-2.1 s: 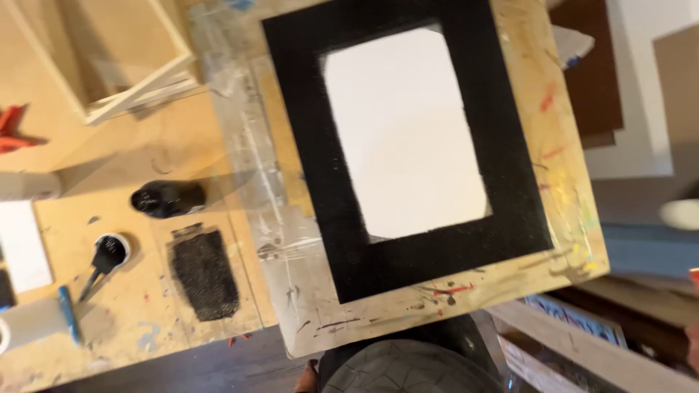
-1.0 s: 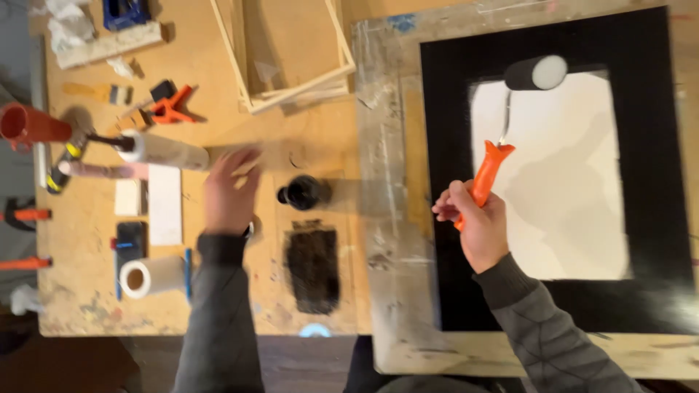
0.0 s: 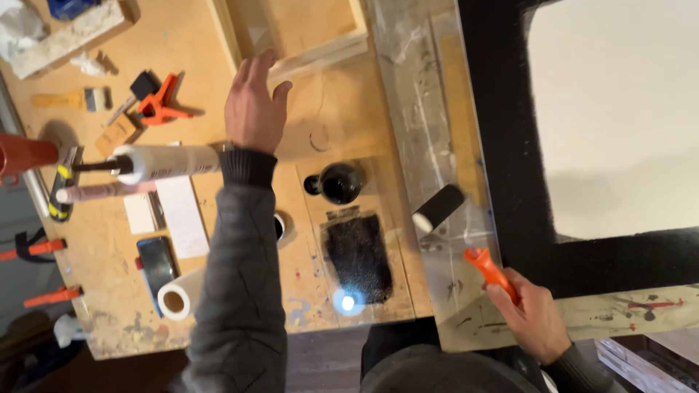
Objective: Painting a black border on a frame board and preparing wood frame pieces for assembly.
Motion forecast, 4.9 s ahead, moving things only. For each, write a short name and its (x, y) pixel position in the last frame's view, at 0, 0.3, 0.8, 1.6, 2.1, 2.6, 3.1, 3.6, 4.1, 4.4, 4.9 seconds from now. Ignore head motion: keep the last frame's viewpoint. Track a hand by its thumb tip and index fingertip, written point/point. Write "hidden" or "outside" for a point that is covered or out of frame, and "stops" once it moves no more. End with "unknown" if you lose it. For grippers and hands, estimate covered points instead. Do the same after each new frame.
paint roller with orange handle: (464, 247) (426, 292) (389, 314) (368, 321) (364, 322) (385, 319) (389, 331) (384, 338) (376, 341) (372, 342) (370, 343)
black paint bottle: (341, 183) (341, 183) (341, 183) (329, 176) (325, 174) (294, 234) (316, 267) (327, 244) (331, 238) stops
stack of light wooden frames: (292, 28) (216, 186) stops
left hand: (285, 87)/(272, 57) (297, 256)/(289, 242) (329, 347)/(319, 333) (326, 205)/(311, 153) (326, 209)/(320, 162) (298, 267)/(279, 233) (306, 286)/(309, 262) (308, 253)/(328, 242) (313, 240)/(336, 234) stops
right hand: (489, 284)/(493, 283) (448, 343)/(454, 345) (402, 367)/(408, 368) (366, 376)/(372, 381) (357, 375)/(362, 376) (379, 374)/(379, 369) (383, 386)/(380, 373) (378, 390)/(378, 384) outside/(372, 384) outside/(369, 385) outside/(367, 386)

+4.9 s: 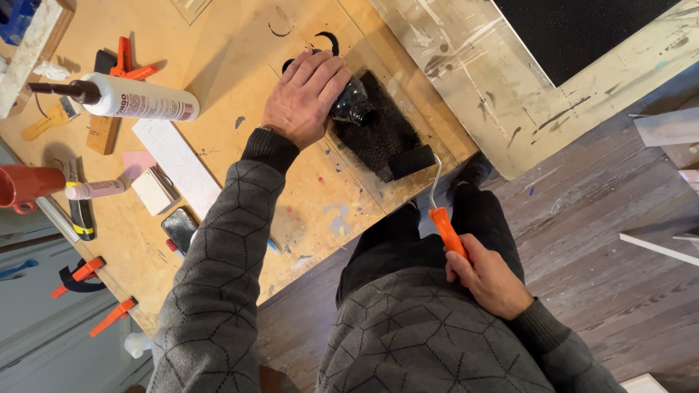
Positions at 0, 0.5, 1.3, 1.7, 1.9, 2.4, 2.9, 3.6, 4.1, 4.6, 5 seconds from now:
paint roller with orange handle: (434, 203) (432, 204) (427, 200) (427, 198) (428, 196) (422, 187) (387, 140) (404, 145) (411, 147) (408, 147) (430, 129)
black paint bottle: (348, 102) (349, 101) (349, 102) (350, 103) (349, 96) (315, 74) (305, 78) (322, 82) (326, 85) (331, 86) (299, 72)
left hand: (329, 96)/(346, 70) (329, 94)/(347, 68) (330, 96)/(346, 71) (331, 98)/(347, 71) (332, 107)/(344, 66) (331, 109)/(308, 44) (322, 120)/(303, 49) (331, 123)/(323, 53) (332, 125)/(332, 57) (341, 119)/(337, 60) (319, 113)/(301, 44)
right hand: (450, 255)/(450, 252) (447, 255)/(447, 252) (444, 251)/(446, 252) (443, 248)/(446, 247) (444, 245)/(447, 245) (442, 235)/(444, 236) (423, 180)/(436, 182) (443, 185)/(455, 182) (458, 187)/(462, 179) (457, 190)/(457, 176) (475, 179)/(474, 170)

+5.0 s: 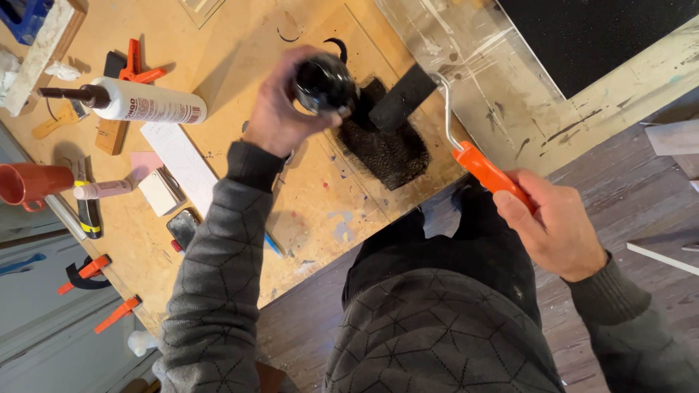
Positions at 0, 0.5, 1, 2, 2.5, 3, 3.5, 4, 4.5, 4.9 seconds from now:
paint roller with orange handle: (454, 143) (435, 198) (433, 185) (407, 140) (416, 150) (444, 189) (424, 147) (409, 121) (405, 148) (449, 188)
black paint bottle: (323, 85) (311, 36) (323, 41) (324, 34) stops
left hand: (340, 124)/(325, 56) (332, 71)/(308, 10) (326, 77)/(305, 13) (359, 236)/(346, 224) (355, 251)/(338, 263) (359, 299)/(347, 308) (345, 293)/(347, 313) (348, 293)/(351, 309) (348, 296)/(352, 309) (349, 291)/(352, 303)
right hand: (500, 196)/(498, 185) (472, 240)/(474, 224) (465, 225)/(467, 211) (433, 181)/(439, 181) (442, 188)/(448, 189) (465, 224)/(467, 221) (452, 187)/(458, 191) (435, 156)/(440, 163) (431, 190)/(436, 191) (474, 225)/(476, 228)

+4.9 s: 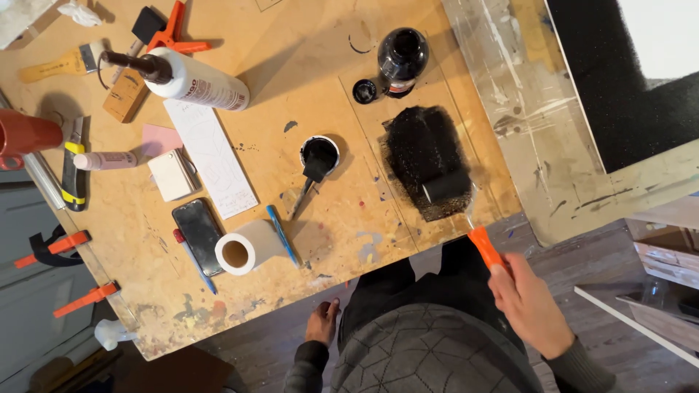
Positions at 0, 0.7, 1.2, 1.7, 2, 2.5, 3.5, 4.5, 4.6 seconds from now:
paint roller with orange handle: (471, 224) (471, 223) (440, 190) (427, 171) (430, 182) (418, 168) (463, 231) (432, 189) (443, 210)
right hand: (493, 264)/(491, 265) (493, 279)/(503, 246) (453, 242)/(455, 204) (441, 224)/(443, 184) (441, 237)/(444, 198) (431, 224)/(436, 187) (475, 287)/(478, 247) (444, 242)/(448, 203) (457, 266)/(461, 226)

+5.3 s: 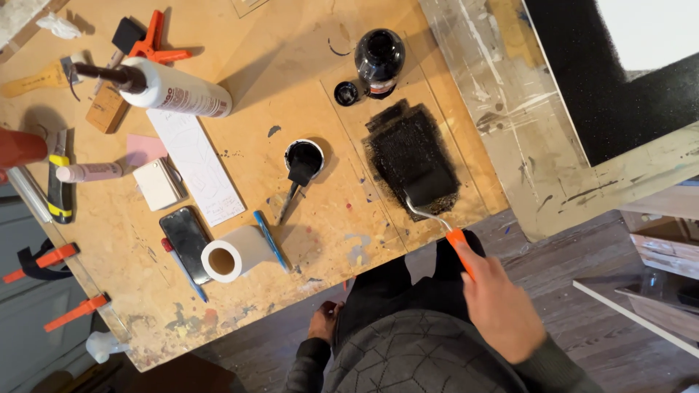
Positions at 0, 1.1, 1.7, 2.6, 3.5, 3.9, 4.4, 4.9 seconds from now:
paint roller with orange handle: (446, 225) (377, 186) (373, 194) stops
left hand: (341, 301)/(336, 305) (341, 326)/(340, 331) (373, 305)/(370, 310) (436, 288)/(433, 300) outside outside outside outside
right hand: (462, 277)/(466, 238) (326, 221)/(325, 215) (415, 298)/(404, 302) (608, 218)/(595, 235) unknown

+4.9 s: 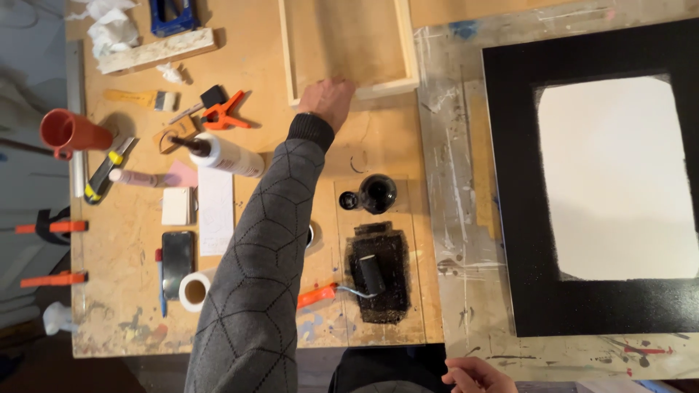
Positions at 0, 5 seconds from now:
white roll with cardboard core: (198, 290) (84, 284)
right hand: (457, 373)/(454, 366) (22, 324)/outside

